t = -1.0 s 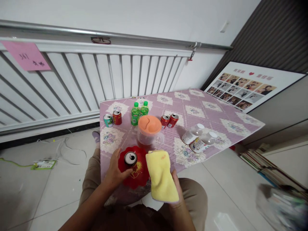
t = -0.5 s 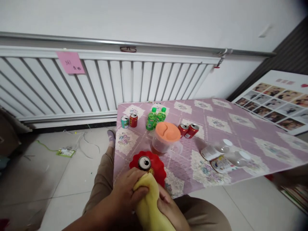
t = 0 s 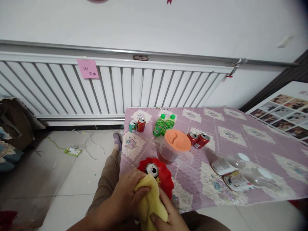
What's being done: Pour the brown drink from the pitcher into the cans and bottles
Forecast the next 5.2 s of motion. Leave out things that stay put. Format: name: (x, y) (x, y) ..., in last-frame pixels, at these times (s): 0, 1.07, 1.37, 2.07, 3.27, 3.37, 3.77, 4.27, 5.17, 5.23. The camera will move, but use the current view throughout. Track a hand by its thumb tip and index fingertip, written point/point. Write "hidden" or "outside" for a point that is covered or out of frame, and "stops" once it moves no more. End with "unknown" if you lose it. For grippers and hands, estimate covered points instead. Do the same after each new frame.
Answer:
yellow cloth: (151, 202) (206, 206) (196, 197) (190, 190) (183, 185) (182, 184) (179, 186) (160, 172) (162, 176) (160, 178)
left hand: (146, 186)/(148, 183) (147, 178)/(147, 168) (145, 174)/(142, 165) (148, 183)/(145, 162) (151, 181)/(150, 164) stops
right hand: (152, 216)/(150, 184) (212, 209)/(204, 199) (203, 199)/(197, 193) (174, 191)/(174, 180) (176, 188)/(180, 176) (178, 187)/(180, 175) (182, 187)/(180, 171) (161, 179)/(157, 166) (166, 181)/(162, 165) (163, 182)/(161, 166)

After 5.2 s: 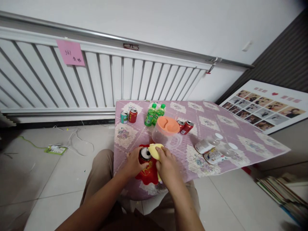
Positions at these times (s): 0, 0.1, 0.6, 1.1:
yellow cloth: (157, 157) (155, 159) (155, 165) (161, 164)
right hand: (160, 160)/(156, 148) (158, 162)/(155, 149) (158, 171)/(155, 156) (162, 170)/(161, 153)

